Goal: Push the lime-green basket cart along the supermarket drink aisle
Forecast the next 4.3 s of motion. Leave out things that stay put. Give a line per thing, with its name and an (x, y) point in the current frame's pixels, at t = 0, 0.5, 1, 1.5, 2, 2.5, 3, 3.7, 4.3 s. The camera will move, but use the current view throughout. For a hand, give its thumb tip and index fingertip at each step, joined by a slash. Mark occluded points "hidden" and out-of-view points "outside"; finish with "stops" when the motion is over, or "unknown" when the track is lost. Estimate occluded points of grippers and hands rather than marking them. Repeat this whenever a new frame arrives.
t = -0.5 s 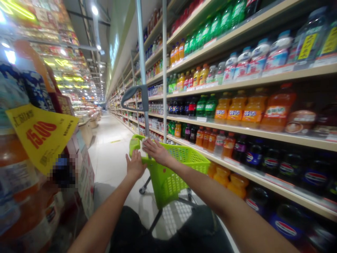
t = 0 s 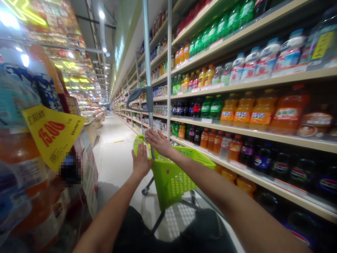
crumpled white wipe: (147, 137) (148, 140) (148, 140) (148, 137) (147, 126) (148, 150) (152, 149) (151, 153) (149, 149)
left hand: (150, 158)/(145, 146) (149, 156)/(144, 143) (148, 159)/(143, 145) (150, 154)/(143, 141) (149, 151)/(142, 138) (148, 157)/(142, 144) (148, 158)/(144, 144) (148, 158)/(144, 145) (146, 160)/(143, 147)
right hand: (153, 144)/(145, 140) (155, 148)/(147, 144) (155, 148)/(146, 145) (153, 144)/(145, 141) (152, 136)/(144, 132) (155, 156)/(147, 154) (156, 154)/(150, 150) (151, 160)/(148, 155) (152, 156)/(146, 152)

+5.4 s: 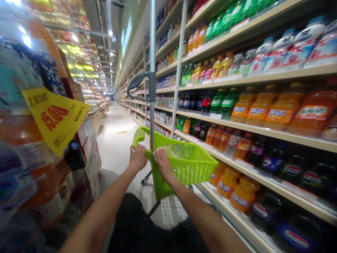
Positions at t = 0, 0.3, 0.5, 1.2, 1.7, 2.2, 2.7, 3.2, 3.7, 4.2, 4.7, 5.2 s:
lime-green basket shopping cart: (175, 162) (171, 161) (168, 160) (166, 155) (161, 153) (156, 153) (155, 155) (153, 156) stops
crumpled white wipe: (158, 153) (155, 152) (157, 153) (152, 150) (159, 150) (171, 146) (171, 148) (171, 146) (176, 145) (163, 146) (162, 144) (160, 144)
left hand: (146, 157)/(146, 147) (145, 157)/(143, 147) (148, 159)/(145, 147) (146, 160)/(146, 145) (152, 162)/(152, 147) (154, 162)/(156, 145) (154, 158)/(154, 143) (152, 161)/(153, 145) (148, 159)/(148, 144) (149, 161)/(149, 145) (149, 161)/(150, 146) (147, 162)/(147, 146)
right hand: (161, 161)/(155, 152) (160, 160)/(153, 152) (162, 160)/(155, 151) (154, 158)/(149, 149) (163, 156)/(157, 148) (174, 151)/(168, 142) (176, 150)/(167, 145) (174, 151)/(167, 143) (179, 151)/(173, 142) (162, 153)/(162, 143) (165, 151)/(161, 144) (163, 152)/(159, 144)

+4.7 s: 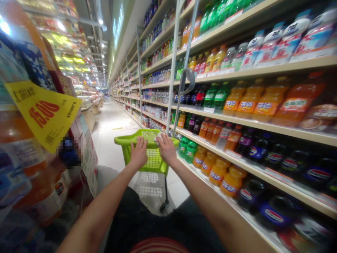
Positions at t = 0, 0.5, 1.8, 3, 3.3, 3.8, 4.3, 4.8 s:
crumpled white wipe: (158, 138) (156, 138) (149, 137) (153, 139) (144, 138) (154, 138) (145, 137) (142, 137)
left hand: (145, 155)/(146, 140) (144, 155)/(143, 140) (141, 156)/(140, 140) (151, 145)/(153, 137) (141, 144)/(145, 137) (150, 146)/(154, 139) (144, 146)/(146, 137) (143, 141)/(144, 136)
right hand: (160, 145)/(157, 138) (159, 146)/(155, 138) (151, 143)/(148, 134) (158, 146)/(159, 137) stops

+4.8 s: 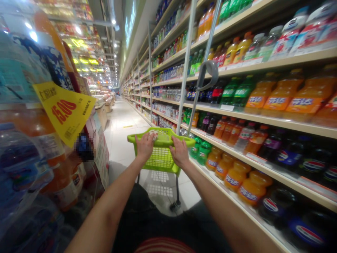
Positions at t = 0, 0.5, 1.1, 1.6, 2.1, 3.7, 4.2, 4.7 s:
crumpled white wipe: (153, 135) (164, 136) (159, 135) (151, 135) (160, 135) hidden hidden (182, 139)
left hand: (153, 139)/(154, 134) (162, 141)/(164, 136) (156, 141)/(160, 136) (148, 140)/(150, 135) (157, 141)/(158, 134) unknown
right hand: (171, 146)/(172, 136) (171, 146)/(172, 137) (173, 146)/(173, 135) (171, 146)/(171, 136) (169, 145)/(168, 136) (179, 144)/(176, 138) stops

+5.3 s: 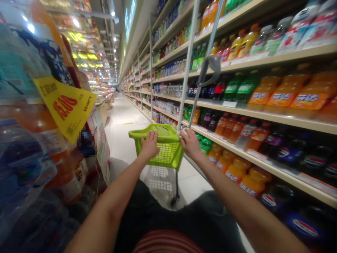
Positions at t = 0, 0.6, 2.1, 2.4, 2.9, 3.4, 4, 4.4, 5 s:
crumpled white wipe: (182, 134) (176, 135) (179, 132) (170, 132) (169, 130) (165, 134) (174, 134) (184, 134) (188, 135)
left hand: (159, 147)/(157, 133) (159, 147)/(157, 133) (155, 148)/(153, 134) (157, 147)/(155, 134) (160, 150)/(157, 135) (158, 150)/(155, 135) (167, 152)/(164, 136) (173, 155)/(170, 138) (179, 156)/(178, 140)
right hand: (181, 138)/(178, 134) (176, 140)/(173, 133) (179, 136)/(177, 130) (170, 137)/(169, 131) (169, 136)/(166, 130) (166, 140)/(163, 133) (174, 138)/(171, 131) (183, 138)/(180, 133) (188, 142)/(185, 135)

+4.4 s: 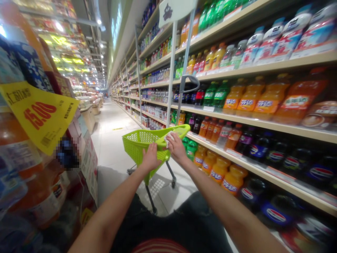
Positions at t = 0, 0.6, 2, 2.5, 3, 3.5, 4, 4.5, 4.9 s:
crumpled white wipe: (170, 138) (173, 139) (171, 139) (168, 139) (165, 145) (164, 146) (165, 143) (165, 144) (161, 161)
left hand: (160, 160)/(156, 143) (166, 160)/(164, 145) (162, 163)/(161, 148) (162, 162)/(162, 147) (165, 143)/(166, 141) (165, 148)/(166, 144) (166, 146)/(170, 144) (156, 159)/(156, 150) (156, 170)/(156, 159)
right hand: (169, 143)/(165, 138) (173, 146)/(170, 140) (170, 143)/(168, 140) (168, 143)/(165, 140) (167, 150)/(164, 139) (164, 151)/(164, 140) (165, 154)/(163, 143) (169, 152)/(162, 148) (166, 168)/(159, 165)

